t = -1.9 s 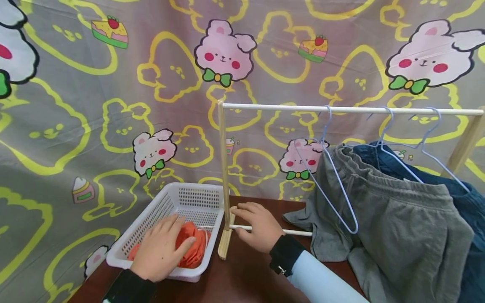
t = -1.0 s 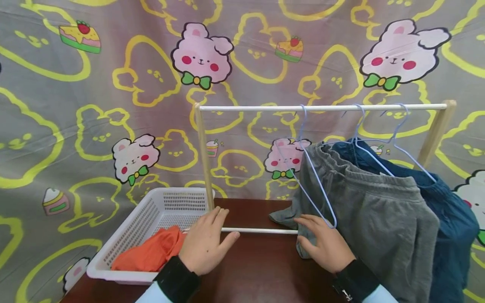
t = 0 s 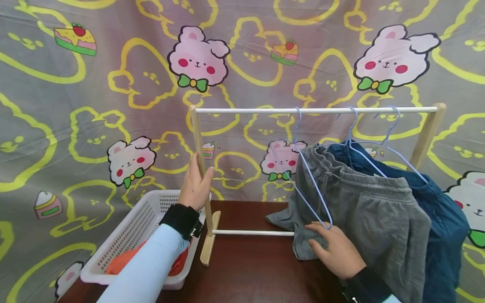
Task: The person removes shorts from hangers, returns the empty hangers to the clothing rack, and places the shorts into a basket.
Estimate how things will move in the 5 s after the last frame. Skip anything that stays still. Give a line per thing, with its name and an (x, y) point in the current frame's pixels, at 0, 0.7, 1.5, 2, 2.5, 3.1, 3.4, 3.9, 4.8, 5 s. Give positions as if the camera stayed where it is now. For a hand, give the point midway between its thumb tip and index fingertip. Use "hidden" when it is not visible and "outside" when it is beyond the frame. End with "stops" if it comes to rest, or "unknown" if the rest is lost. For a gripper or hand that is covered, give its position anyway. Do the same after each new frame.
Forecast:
gray shorts: (362, 215) (362, 215) (362, 215) (362, 215) (362, 215) (362, 215) (362, 215) (352, 214) (351, 211) (350, 210)
right hand: (307, 233) (304, 235) (312, 229) (331, 211) (371, 183) (391, 176) (393, 182) (393, 183) (403, 173) (404, 173)

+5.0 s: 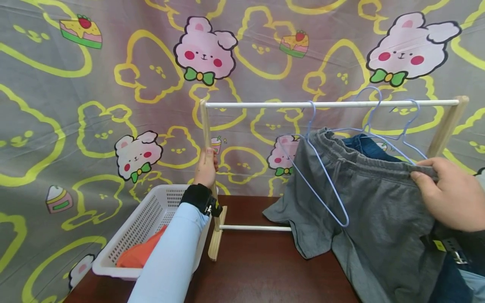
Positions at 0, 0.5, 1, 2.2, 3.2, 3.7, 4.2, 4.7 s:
gray shorts: (368, 209) (366, 209) (362, 221) (357, 240) (322, 243) (313, 244) (316, 243) (320, 242)
light blue wire hanger: (369, 140) (365, 140) (353, 160) (316, 191) (277, 201) (275, 202) (279, 200) (283, 198)
right hand: (421, 170) (421, 174) (405, 188) (365, 214) (332, 218) (322, 219) (327, 219) (331, 215)

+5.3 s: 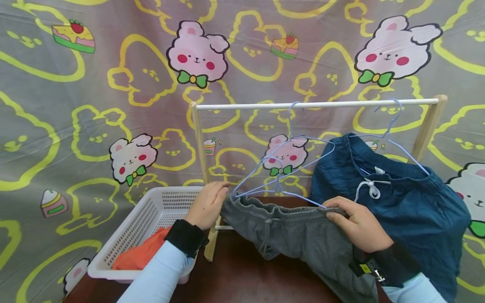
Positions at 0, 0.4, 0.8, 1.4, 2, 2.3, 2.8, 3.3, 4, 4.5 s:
gray shorts: (307, 236) (309, 239) (311, 239) (309, 243) (306, 246) (303, 247) (302, 248) (305, 244) (304, 245) (298, 250)
left hand: (228, 186) (234, 204) (239, 208) (243, 213) (245, 213) (248, 211) (246, 209) (240, 205) (236, 200) (237, 201)
right hand: (324, 212) (327, 212) (331, 210) (328, 212) (324, 214) (319, 214) (320, 212) (336, 212) (345, 213) (338, 207)

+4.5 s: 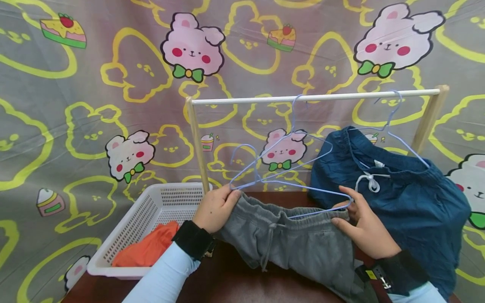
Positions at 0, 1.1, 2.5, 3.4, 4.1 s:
gray shorts: (297, 246) (291, 252) (291, 258) (287, 258) (285, 260)
light blue wire hanger: (269, 189) (274, 199) (290, 195) (304, 190) (324, 179)
left hand: (235, 198) (240, 204) (242, 203) (240, 205) (237, 210)
right hand: (336, 202) (333, 205) (359, 204) (380, 197) (402, 196)

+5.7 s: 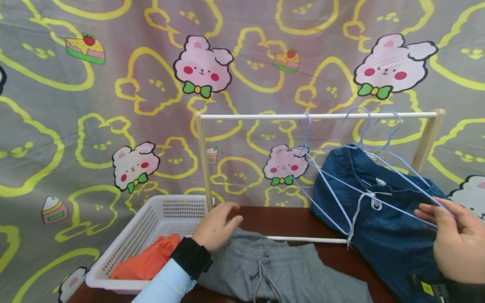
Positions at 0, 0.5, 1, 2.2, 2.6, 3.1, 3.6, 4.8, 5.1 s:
light blue wire hanger: (364, 167) (353, 159) (336, 165) (329, 168) (330, 168) (329, 168) (330, 169) (326, 171) (327, 172)
left hand: (241, 213) (241, 214) (240, 213) (231, 215) (219, 216) (189, 223) (163, 232) (126, 249) (125, 251)
right hand: (444, 198) (424, 181) (397, 186) (372, 216) (367, 219) (365, 220) (364, 221) (355, 223) (341, 226)

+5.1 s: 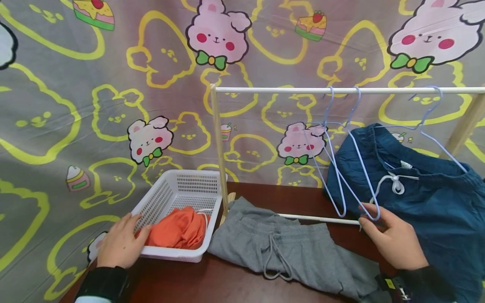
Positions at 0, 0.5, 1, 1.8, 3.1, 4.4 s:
gray shorts: (293, 251) (293, 251) (293, 251) (283, 252) (270, 242) (192, 182)
right hand: (359, 212) (319, 215) (288, 223) (271, 242) (273, 224) (216, 160)

